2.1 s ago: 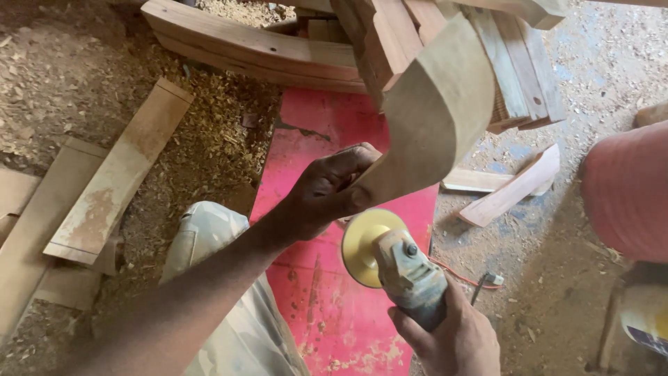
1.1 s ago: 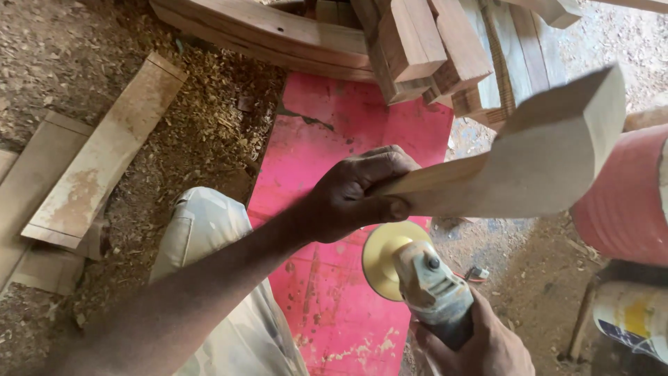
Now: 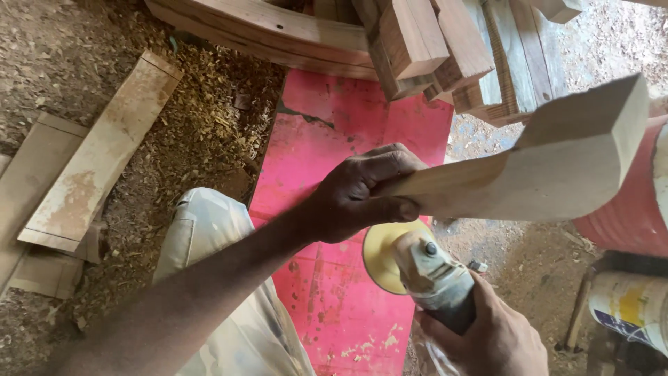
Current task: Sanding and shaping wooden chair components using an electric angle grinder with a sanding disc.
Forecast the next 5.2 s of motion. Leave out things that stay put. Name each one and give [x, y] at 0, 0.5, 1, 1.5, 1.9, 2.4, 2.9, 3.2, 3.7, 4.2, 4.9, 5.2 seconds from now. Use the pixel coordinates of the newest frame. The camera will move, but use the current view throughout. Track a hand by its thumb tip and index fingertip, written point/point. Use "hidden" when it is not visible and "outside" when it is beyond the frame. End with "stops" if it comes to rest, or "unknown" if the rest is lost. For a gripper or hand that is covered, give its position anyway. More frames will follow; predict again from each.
curved notched wooden chair piece: [480, 188] [467, 192] [309, 169] [329, 186] [342, 199] stops
angle grinder with yellow sanding disc: [434, 278] [429, 257] [500, 325] [500, 340] [477, 334] [471, 308] [473, 290] [477, 297] [477, 306] [462, 316] [441, 289] [445, 279]
left hand: [415, 218]/[422, 189] [413, 219]/[417, 192] [284, 133]/[294, 143] [344, 195]/[317, 217] [372, 217]/[387, 198] stops
right hand: [420, 319]/[460, 266] [418, 300]/[458, 249] [478, 352]/[492, 323] [480, 371]/[493, 344] [476, 356]/[486, 327] [449, 336]/[493, 299] [453, 320]/[499, 291] [457, 327]/[498, 293] [454, 330]/[501, 302] [448, 343]/[478, 308] [422, 323]/[473, 281] [425, 316]/[475, 273]

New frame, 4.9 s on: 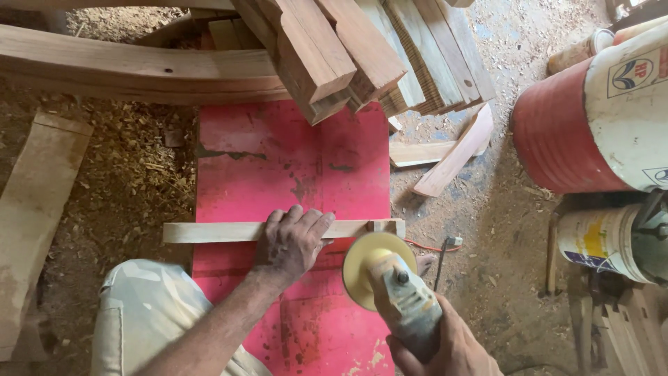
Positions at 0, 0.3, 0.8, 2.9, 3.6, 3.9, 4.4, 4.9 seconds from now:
curved notched wooden chair piece: [284, 230] [283, 231] [284, 231] [433, 282] [303, 224] [305, 230] [315, 223] [320, 223]
angle grinder with yellow sanding disc: [402, 299] [404, 287] [408, 298] [464, 339] [472, 349] [487, 340] [455, 287] [440, 278]
left hand: [328, 241]/[330, 213] [325, 241]/[328, 214] [326, 242]/[329, 214] outside/[584, 331] [322, 247]/[335, 216] [324, 261]/[330, 239] [331, 260]/[340, 238] [338, 259]/[342, 239]
right hand: [391, 340]/[431, 282] [392, 332]/[431, 274] [395, 337]/[430, 282] [448, 375]/[455, 345] outside/[473, 354] [463, 368]/[490, 342] [444, 309]/[464, 292] [432, 305]/[450, 279]

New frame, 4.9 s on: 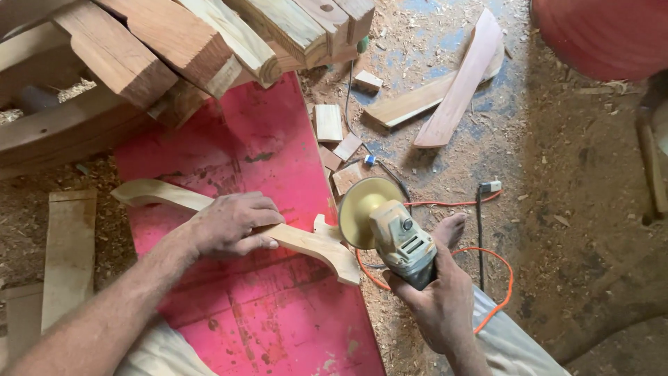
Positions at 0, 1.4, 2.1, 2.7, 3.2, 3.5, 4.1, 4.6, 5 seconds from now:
curved notched wooden chair piece: [242, 218] [249, 206] [241, 203] [247, 202] [250, 207] [254, 219] [244, 221] [249, 223] [254, 224]
angle grinder with yellow sanding disc: [400, 240] [452, 239] [415, 252] [428, 281] [457, 264] [447, 245] [420, 229] [426, 223] [437, 230]
left hand: [273, 249]/[278, 227] [282, 222]/[290, 205] [281, 214]/[289, 198] [288, 217]/[291, 198] [296, 231]/[294, 202] [294, 235]/[295, 218] stops
right hand: [391, 275]/[418, 237] [454, 272]/[455, 241] [407, 286]/[431, 255] [426, 316]/[435, 289] [452, 293]/[465, 273] [443, 279]/[462, 251] [416, 265]/[437, 222] [434, 254]/[445, 227] [435, 251]/[445, 248]

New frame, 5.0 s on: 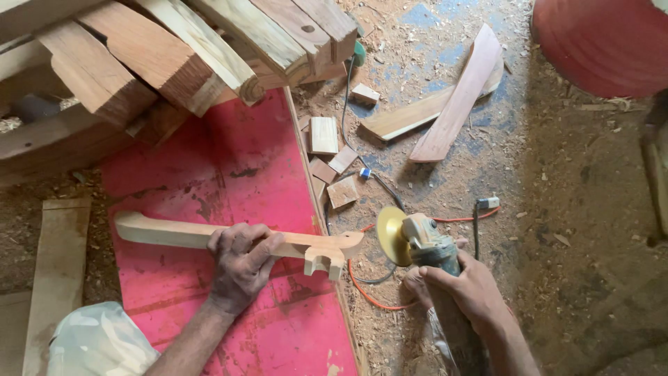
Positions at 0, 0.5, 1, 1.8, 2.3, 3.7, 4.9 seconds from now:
curved notched wooden chair piece: [240, 239] [237, 241] [241, 229] [245, 221] [239, 198] [237, 186] [244, 184]
angle grinder with yellow sanding disc: [428, 249] [422, 267] [436, 291] [406, 304] [429, 286] [424, 280] [379, 239]
left hand: [276, 254]/[281, 238] [275, 255]/[279, 239] [285, 245]/[284, 220] [287, 230]/[284, 207] [287, 210]/[289, 187] [289, 212]/[287, 191] [295, 208]/[295, 191]
right hand: [425, 270]/[436, 267] [425, 287]/[423, 275] [433, 280]/[421, 283] [414, 288]/[392, 290] [420, 316]/[440, 292] [403, 319]/[437, 274] [371, 292]/[419, 223]

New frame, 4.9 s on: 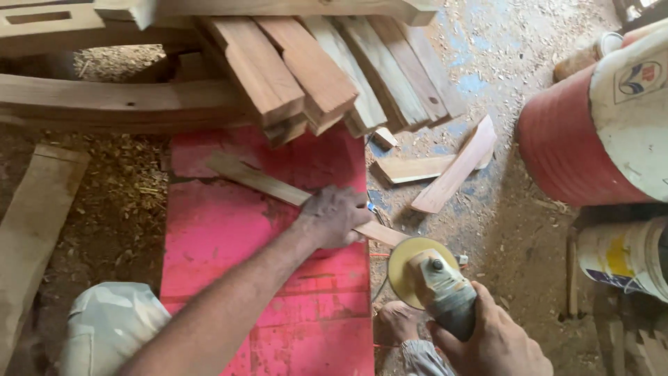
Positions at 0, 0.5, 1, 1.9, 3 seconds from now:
curved notched wooden chair piece: [313, 204] [329, 205] [288, 222] [295, 211] [296, 217]
angle grinder with yellow sanding disc: [440, 288] [457, 331] [467, 359] [458, 342] [464, 317]
left hand: [359, 239]/[362, 224] [371, 227]/[377, 211] [285, 212]/[275, 202] [356, 235]/[351, 219] [358, 239]/[354, 221]

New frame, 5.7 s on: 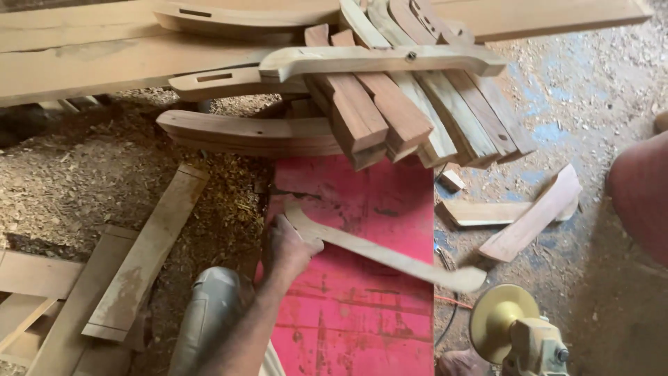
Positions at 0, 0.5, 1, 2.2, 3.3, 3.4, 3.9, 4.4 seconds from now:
curved notched wooden chair piece: [376, 252] [348, 283] [313, 235] [304, 230] [349, 253] [350, 255] stops
angle grinder with yellow sanding disc: hidden hidden [395, 288] [373, 283] [456, 329] [461, 332] [486, 336] [525, 342]
left hand: [320, 242]/[286, 214] [306, 233]/[308, 222] [290, 236]/[307, 210] [282, 235]/[297, 205] [280, 235]/[291, 203] stops

